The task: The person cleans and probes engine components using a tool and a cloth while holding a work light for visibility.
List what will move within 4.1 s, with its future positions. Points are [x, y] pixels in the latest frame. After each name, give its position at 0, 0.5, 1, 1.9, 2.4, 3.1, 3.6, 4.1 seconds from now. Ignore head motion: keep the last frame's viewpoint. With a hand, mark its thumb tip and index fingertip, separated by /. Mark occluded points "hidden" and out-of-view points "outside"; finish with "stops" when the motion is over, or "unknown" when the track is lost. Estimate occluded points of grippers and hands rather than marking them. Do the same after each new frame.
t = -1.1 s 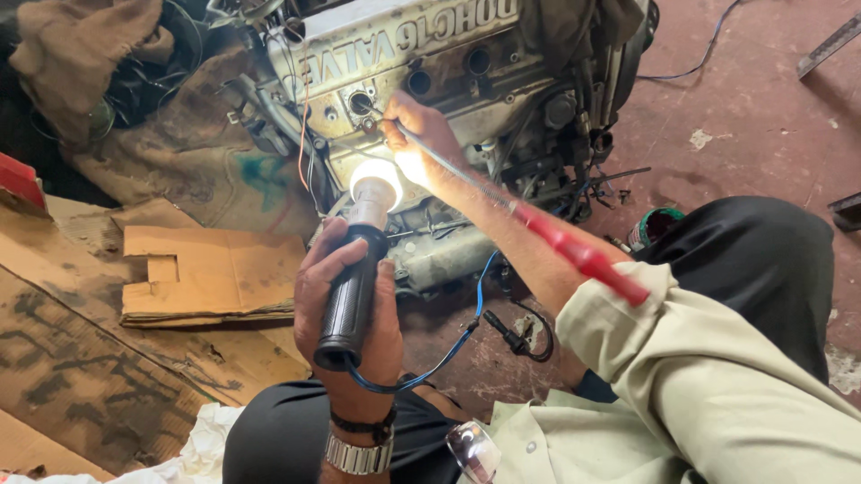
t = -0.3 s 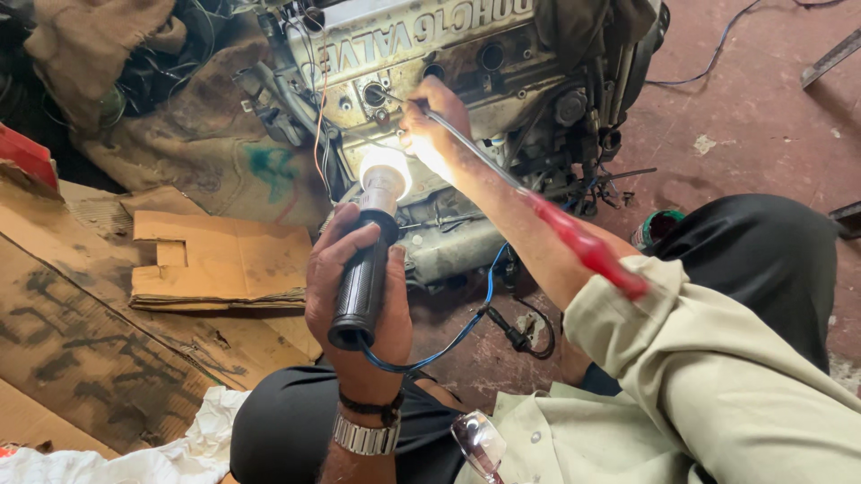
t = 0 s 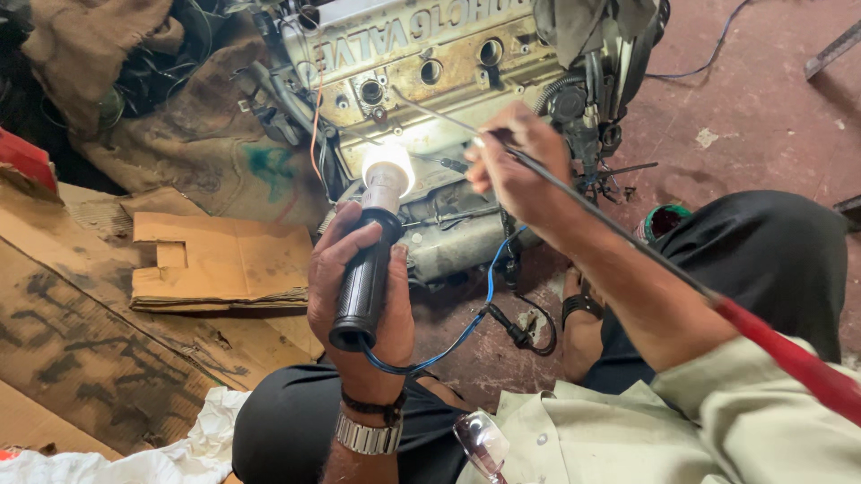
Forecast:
work light with black handle and bulb: [374, 239] [453, 214] [448, 219] [432, 224] [432, 222] stops
red-handled flexible pickup tool: [632, 239] [670, 255] [552, 215] [507, 181] [474, 221] [523, 212] [448, 225] [493, 178]
left hand: [399, 248]/[374, 229] [473, 222]/[467, 196] [470, 227]/[464, 203] [453, 239]/[445, 213] stops
right hand: [483, 133]/[485, 139] [530, 122]/[530, 130] [461, 89]/[468, 91] [445, 89]/[449, 86] [450, 75]/[450, 97] [448, 101]/[452, 100] [460, 74]/[447, 114] [447, 91]/[451, 89]

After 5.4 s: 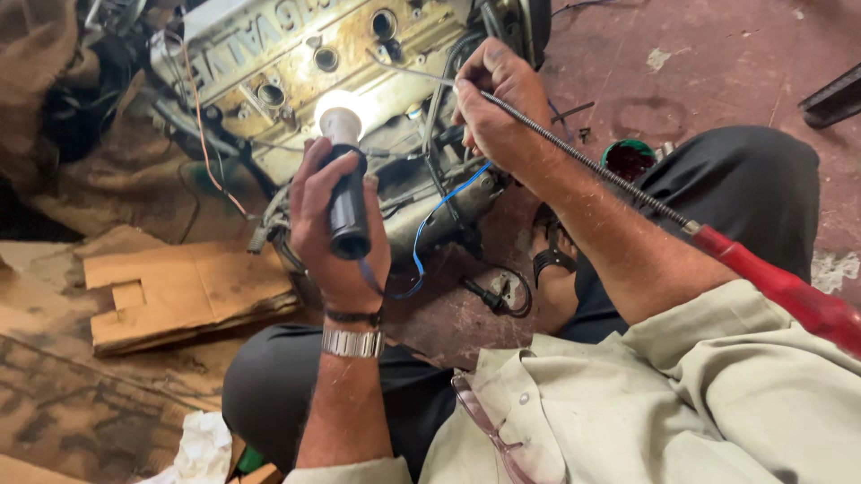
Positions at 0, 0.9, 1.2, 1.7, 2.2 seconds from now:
work light with black handle and bulb: [344, 175] [370, 162] [315, 151] [256, 138] [236, 136]
red-handled flexible pickup tool: [632, 191] [660, 167] [654, 176] [653, 178] [634, 159]
left hand: [369, 183]/[352, 158] [394, 161]/[384, 139] [340, 133]/[328, 110] [295, 115]/[248, 100] [277, 110]/[228, 103]
right hand: [459, 78]/[464, 83] [466, 64]/[465, 100] [476, 61]/[471, 96] [471, 54]/[469, 94] [425, 56]/[425, 81]

